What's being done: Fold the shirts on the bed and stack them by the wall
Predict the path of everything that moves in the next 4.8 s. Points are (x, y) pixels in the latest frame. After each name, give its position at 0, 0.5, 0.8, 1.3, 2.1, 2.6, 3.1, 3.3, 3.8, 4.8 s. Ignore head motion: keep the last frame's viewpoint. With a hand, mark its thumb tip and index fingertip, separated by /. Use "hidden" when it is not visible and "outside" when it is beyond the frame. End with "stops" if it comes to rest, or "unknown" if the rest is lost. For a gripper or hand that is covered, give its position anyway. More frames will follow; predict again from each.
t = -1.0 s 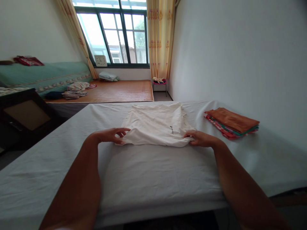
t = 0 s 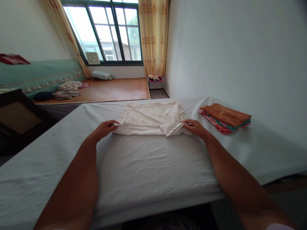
white T-shirt with cartoon print: (153, 119) (155, 130) (155, 123) (154, 121) (155, 128) (155, 128) (155, 128) (155, 127) (155, 128) (156, 125)
left hand: (119, 127)/(119, 125) (108, 136)/(110, 137) (115, 123)/(116, 121) (122, 127)/(121, 121) (122, 133)/(123, 131) (123, 134)/(122, 135) (123, 135)/(122, 136) (122, 135)/(122, 136) (121, 133)/(121, 134) (134, 129)/(134, 124)
right hand: (183, 126)/(180, 124) (200, 137)/(198, 138) (188, 113)/(186, 111) (185, 129)/(188, 127) (189, 122)/(193, 125) (191, 121)/(190, 120) (190, 123)/(189, 121) (188, 124)/(188, 122) (193, 115)/(193, 113) (182, 126)/(182, 122)

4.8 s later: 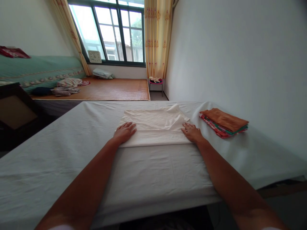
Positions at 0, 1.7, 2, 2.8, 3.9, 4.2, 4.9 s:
left hand: (135, 130)/(135, 125) (122, 123)/(123, 117) (127, 121)/(131, 119) (127, 123)/(129, 122) (123, 126)/(123, 126) (119, 122)/(119, 122) (126, 122)/(118, 125)

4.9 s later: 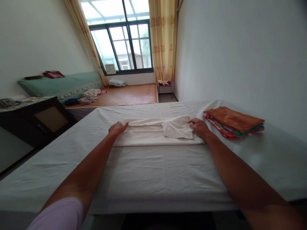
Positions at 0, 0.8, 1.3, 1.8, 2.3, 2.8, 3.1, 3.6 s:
white T-shirt with cartoon print: (158, 132) (168, 132) (170, 132) (169, 132) (155, 131) (162, 131) (164, 131) (161, 131)
left hand: (128, 123)/(122, 127) (157, 116)/(156, 117) (157, 133)/(159, 129) (146, 125)/(144, 126) (147, 119)/(147, 116) (174, 121)/(169, 116) (161, 130)/(161, 127) (152, 140)/(154, 141)
right hand: (192, 124)/(188, 123) (191, 124)/(188, 124) (191, 125)/(188, 125) (193, 121)/(191, 120) (191, 123)/(188, 122) (190, 125)/(187, 124) (184, 122)/(180, 121) (176, 127)/(173, 125)

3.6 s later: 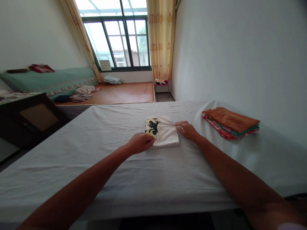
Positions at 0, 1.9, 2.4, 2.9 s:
left hand: (153, 141)/(155, 142) (156, 155)/(164, 146) (153, 144)/(159, 140) (153, 143)/(158, 141)
right hand: (176, 128)/(172, 126) (166, 134)/(167, 133) (170, 124)/(171, 117) unknown

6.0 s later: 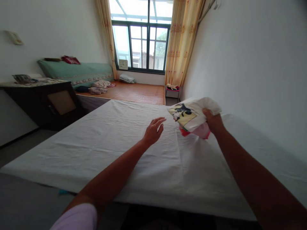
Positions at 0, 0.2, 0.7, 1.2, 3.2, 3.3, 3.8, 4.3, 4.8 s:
white T-shirt with cartoon print: hidden (143, 118) (121, 130) hidden (103, 132) stops
rust-orange shirt: hidden hidden (131, 121) (138, 125) hidden (121, 103) (106, 104) (114, 119) (109, 115)
green and pink striped shirt: hidden hidden (139, 134) (148, 134) (141, 121) (143, 116) (129, 89) (126, 142) (126, 143)
red shirt with white lettering: hidden (152, 100) (132, 119) (145, 127) (145, 127) (145, 127) (145, 127) (145, 121) (144, 122)
light pink shirt: hidden (160, 104) (138, 116) (161, 109) (164, 123) stops
left hand: (162, 126)/(167, 120) (141, 119)/(143, 113) (125, 130)/(125, 129) unknown

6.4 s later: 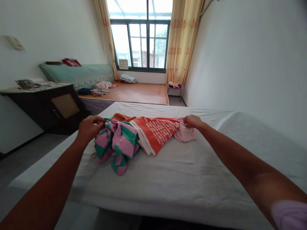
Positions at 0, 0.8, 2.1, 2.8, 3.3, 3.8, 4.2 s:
white T-shirt with cartoon print: (118, 140) (118, 140) (110, 80) (134, 120) (194, 128) (193, 136) (191, 136)
rust-orange shirt: (122, 118) (122, 118) (126, 74) (129, 119) stops
green and pink striped shirt: (118, 143) (119, 147) (116, 118) (132, 139) stops
light pink shirt: (185, 132) (183, 108) (139, 116) (153, 114) stops
left hand: (105, 124)/(105, 122) (113, 134)/(112, 133) (129, 107)/(130, 99) (125, 118)/(125, 116) (181, 105)/(179, 103) (172, 126)/(168, 123) (181, 149)/(185, 142)
right hand: (184, 125)/(185, 124) (181, 91)/(183, 90) (142, 114)/(142, 108) (168, 130)/(165, 130) (193, 120)/(193, 112) unknown

